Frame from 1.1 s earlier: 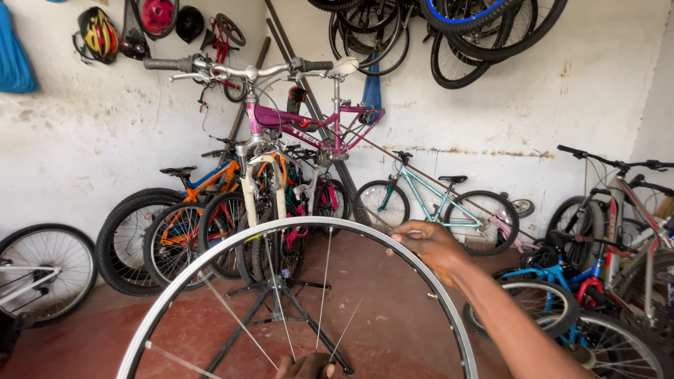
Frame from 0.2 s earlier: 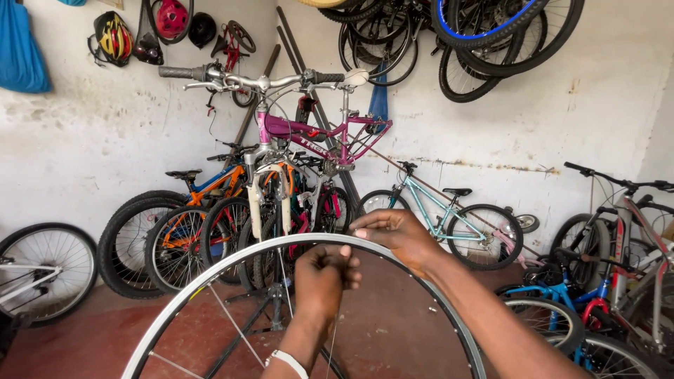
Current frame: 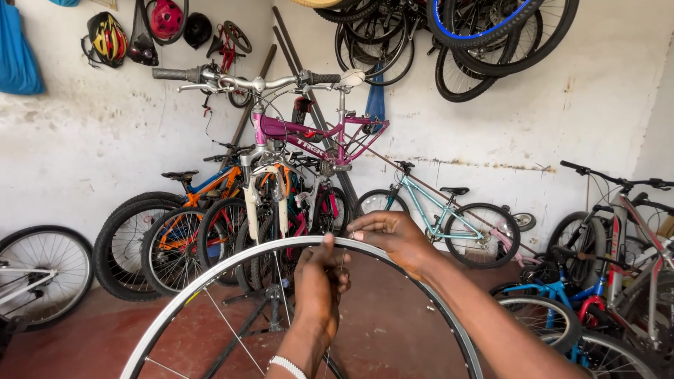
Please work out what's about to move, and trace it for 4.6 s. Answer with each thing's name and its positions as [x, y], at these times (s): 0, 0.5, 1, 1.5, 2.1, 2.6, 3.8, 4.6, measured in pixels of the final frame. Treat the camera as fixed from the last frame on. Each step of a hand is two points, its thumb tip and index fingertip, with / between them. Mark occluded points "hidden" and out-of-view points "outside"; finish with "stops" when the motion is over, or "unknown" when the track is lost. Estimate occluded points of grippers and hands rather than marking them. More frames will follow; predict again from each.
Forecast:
silver bicycle wheel rim with spokes: [301, 322] [315, 312] stops
left hand: [330, 236]/[337, 238] [342, 231]/[353, 225] [349, 232]/[350, 249] [347, 256]/[353, 250] [353, 248]/[355, 246] [351, 250]/[356, 247] [357, 251]/[358, 247] [349, 245]/[355, 242]

